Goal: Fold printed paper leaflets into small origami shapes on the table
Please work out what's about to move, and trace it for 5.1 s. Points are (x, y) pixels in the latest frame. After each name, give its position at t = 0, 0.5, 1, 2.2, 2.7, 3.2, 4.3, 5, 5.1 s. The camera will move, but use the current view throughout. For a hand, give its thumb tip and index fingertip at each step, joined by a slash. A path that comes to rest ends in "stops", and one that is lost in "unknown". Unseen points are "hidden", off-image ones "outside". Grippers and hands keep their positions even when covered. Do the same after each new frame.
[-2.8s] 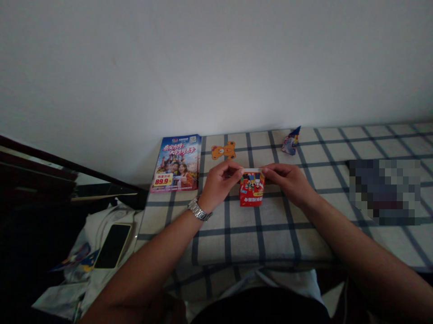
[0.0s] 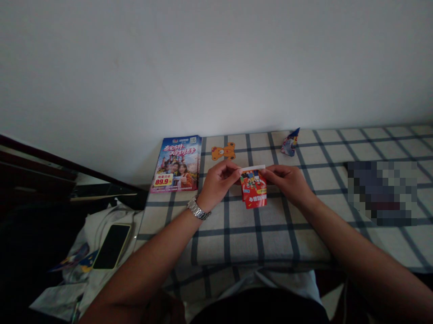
red printed paper leaflet: (254, 187) (251, 183) (251, 182) (257, 188) (254, 193) stops
left hand: (244, 172)/(239, 173) (241, 170)/(238, 170) (241, 168)/(237, 169) (245, 173)/(244, 175) (247, 175)/(245, 178) (251, 179)/(249, 183) stops
right hand: (262, 172)/(258, 175) (260, 175)/(257, 179) (261, 175)/(255, 177) (259, 179)/(258, 184) (256, 182)/(253, 188) (256, 185)/(255, 193) stops

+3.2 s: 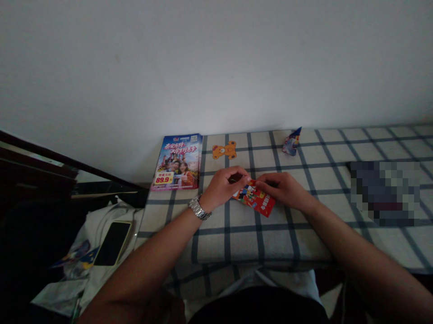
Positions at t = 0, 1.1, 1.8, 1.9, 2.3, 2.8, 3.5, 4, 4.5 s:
red printed paper leaflet: (255, 195) (254, 195) (254, 195) (254, 193) (252, 193) (250, 189) stops

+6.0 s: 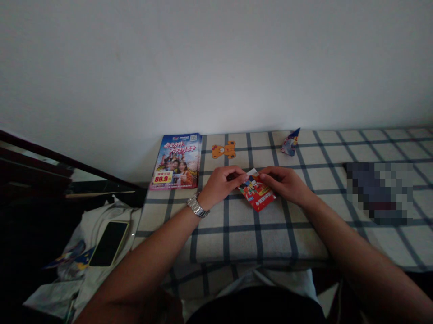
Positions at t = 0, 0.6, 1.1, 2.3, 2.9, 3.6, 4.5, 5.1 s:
red printed paper leaflet: (256, 190) (257, 184) (254, 183) (252, 196) (255, 197) (250, 194) (250, 197) (252, 202)
right hand: (260, 178)/(256, 181) (263, 171)/(261, 173) (267, 166)/(265, 169) (259, 177)/(259, 180) (258, 179)/(259, 182) (258, 178)/(261, 182) (259, 180)/(261, 187) (257, 181)/(260, 189)

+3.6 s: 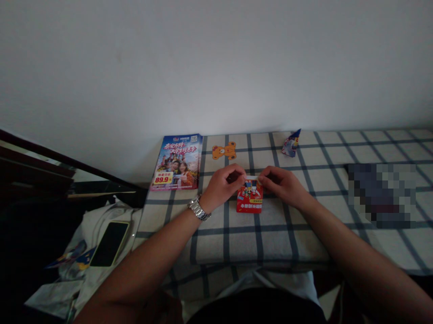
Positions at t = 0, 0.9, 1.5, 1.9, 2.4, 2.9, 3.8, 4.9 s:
red printed paper leaflet: (250, 195) (251, 198) (252, 203) (252, 199) (255, 204) (254, 199) (254, 199) (249, 194)
left hand: (248, 177)/(245, 179) (251, 180)/(248, 183) (254, 182)/(250, 186) (252, 179)/(248, 181) (253, 182)/(251, 184) (251, 180)/(248, 182) (253, 184)/(250, 187) (250, 180)/(248, 183)
right hand: (259, 179)/(261, 183) (259, 181)/(262, 188) (258, 182)/(261, 190) (256, 183)/(259, 191) (254, 188)/(256, 193) (255, 187)/(256, 193) (256, 186)/(255, 191) (257, 182)/(255, 187)

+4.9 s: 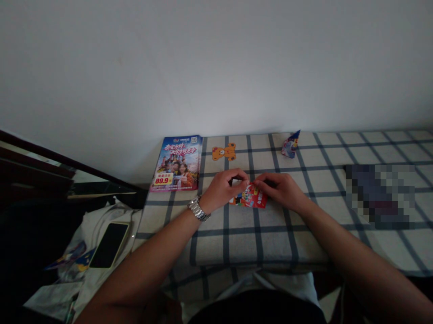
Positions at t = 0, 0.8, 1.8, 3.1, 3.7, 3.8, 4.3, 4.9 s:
red printed paper leaflet: (249, 195) (246, 189) (247, 187) (250, 183) (254, 179) (253, 177) stops
left hand: (250, 181)/(248, 184) (246, 177)/(244, 179) (246, 177)/(245, 179) (243, 178)/(246, 173) (248, 193)/(251, 179) (249, 192)/(251, 178) (249, 193)/(253, 179) (251, 190)/(254, 183)
right hand: (256, 183)/(255, 188) (260, 178)/(260, 185) (260, 178)/(260, 180) (267, 173)/(267, 174) (267, 171)/(265, 166) (265, 173)/(262, 167) (259, 184)/(252, 172) (262, 180)/(255, 171)

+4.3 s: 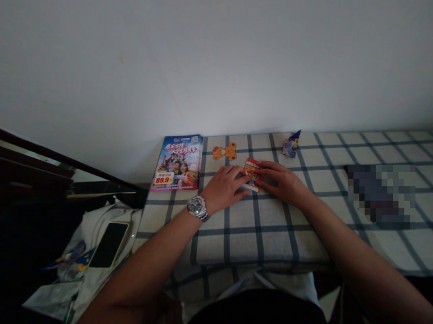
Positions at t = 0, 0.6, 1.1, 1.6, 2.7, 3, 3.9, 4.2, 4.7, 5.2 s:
left hand: (249, 193)/(254, 179) (252, 190)/(255, 183) (249, 183)/(257, 171) (247, 182)/(254, 176) (241, 182)/(249, 174) (247, 185)/(250, 173) (247, 186)/(253, 178) (249, 191)/(256, 182) (253, 192)/(257, 183) (255, 199)/(260, 189)
right hand: (260, 184)/(253, 172) (263, 180)/(255, 171) (265, 177)/(268, 179) (258, 185)/(265, 182) (261, 182)/(257, 173) (261, 187)/(257, 174) (267, 184)/(262, 184) (268, 182)/(261, 181) (262, 175)/(264, 173) (259, 173)/(262, 173)

